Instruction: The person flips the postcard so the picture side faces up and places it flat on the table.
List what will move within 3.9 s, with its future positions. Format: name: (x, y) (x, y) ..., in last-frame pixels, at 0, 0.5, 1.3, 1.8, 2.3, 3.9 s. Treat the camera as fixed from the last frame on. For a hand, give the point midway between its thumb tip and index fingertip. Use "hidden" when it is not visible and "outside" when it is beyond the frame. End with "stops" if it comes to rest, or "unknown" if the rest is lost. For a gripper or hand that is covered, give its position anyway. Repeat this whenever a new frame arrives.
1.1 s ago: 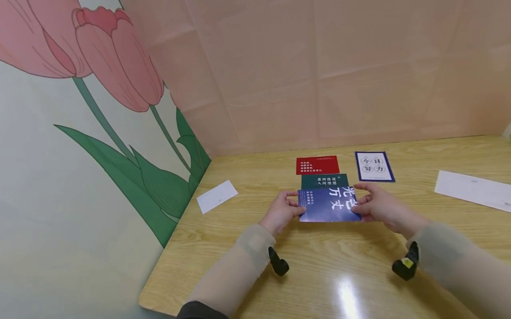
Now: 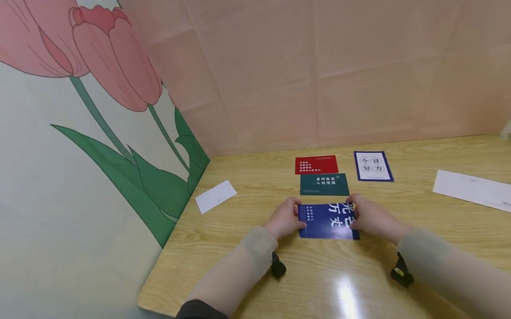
blue postcard with white characters: (328, 221) (328, 223) (327, 223) (328, 224) (327, 228) (281, 206)
left hand: (314, 214) (313, 217) (317, 217) (318, 228) (325, 247) (302, 232)
right hand: (356, 215) (357, 218) (345, 231) (348, 239) (343, 237) (406, 201)

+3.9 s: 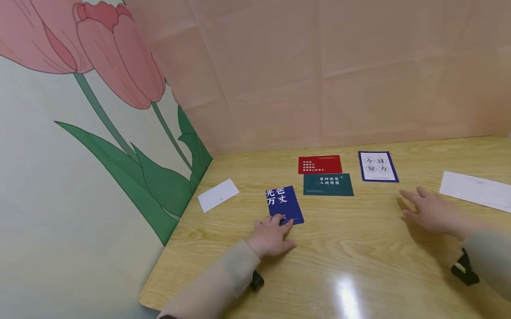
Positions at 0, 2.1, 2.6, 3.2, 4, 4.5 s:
blue postcard with white characters: (284, 206) (271, 171) stops
red postcard with white back: (481, 191) (454, 208) (424, 214) (380, 221) (339, 227) (336, 234)
left hand: (305, 232) (282, 186) (286, 185) (313, 200) (327, 224) (327, 230)
right hand: (412, 203) (451, 229) (422, 236) (378, 246) (339, 253) (349, 246)

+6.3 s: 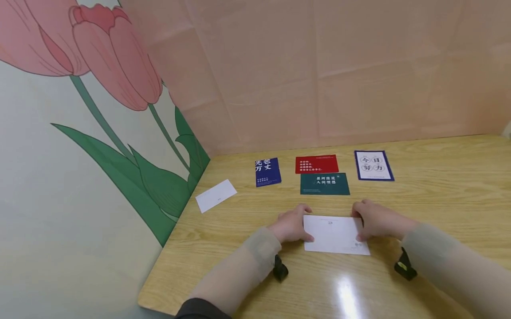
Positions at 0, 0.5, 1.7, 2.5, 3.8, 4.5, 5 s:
red postcard with white back: (335, 234) (334, 232) (332, 211) (332, 206) (329, 207) (329, 214) (331, 219)
left hand: (323, 227) (320, 221) (314, 211) (311, 200) (314, 206) stops
right hand: (362, 230) (362, 229) (365, 213) (366, 211) (368, 196) (359, 205) (359, 213)

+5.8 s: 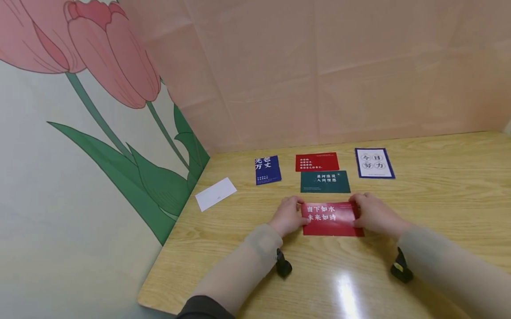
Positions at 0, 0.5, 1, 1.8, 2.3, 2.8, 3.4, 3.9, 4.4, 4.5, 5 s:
red postcard with white back: (332, 219) (332, 219) (332, 220) (332, 220) (333, 220) (344, 222) (371, 222) (400, 212) (423, 202) (424, 201) (431, 195)
white postcard with black characters: (216, 194) (216, 194) (216, 194) (216, 194) (216, 194) (216, 194) (218, 195) (233, 202) (258, 213) (260, 214) (294, 222)
left hand: (317, 212) (317, 212) (320, 214) (320, 213) (308, 203) (252, 190) (237, 199) (249, 210) (273, 225) (274, 226) (309, 237)
right hand: (357, 214) (358, 216) (355, 219) (330, 245) (332, 244) (344, 247) (373, 247) (401, 233) (426, 218) (427, 217) (436, 209)

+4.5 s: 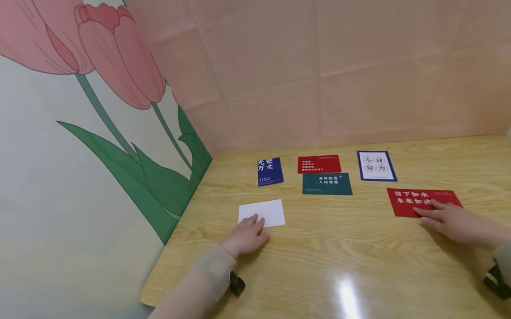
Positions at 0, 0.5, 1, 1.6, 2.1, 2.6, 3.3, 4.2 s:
red postcard with white back: (426, 203) (433, 197) (434, 197) stops
white postcard with black characters: (262, 214) (296, 223) (313, 226) (336, 231) stops
left hand: (276, 226) (311, 238) unknown
right hand: (429, 220) (439, 212) (441, 206) (374, 220) (363, 230) stops

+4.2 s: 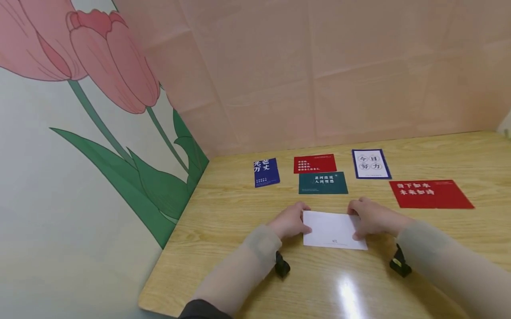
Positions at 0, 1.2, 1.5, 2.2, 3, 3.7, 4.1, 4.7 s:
white postcard with black characters: (335, 229) (328, 213) (327, 210) (326, 206) (324, 206) (324, 216) (324, 219) (324, 221)
left hand: (321, 221) (309, 210) (308, 203) (311, 204) (311, 207) (309, 209) (310, 213) (311, 216)
right hand: (359, 228) (359, 216) (358, 212) (361, 208) (359, 202) (353, 209) (353, 215) (351, 217)

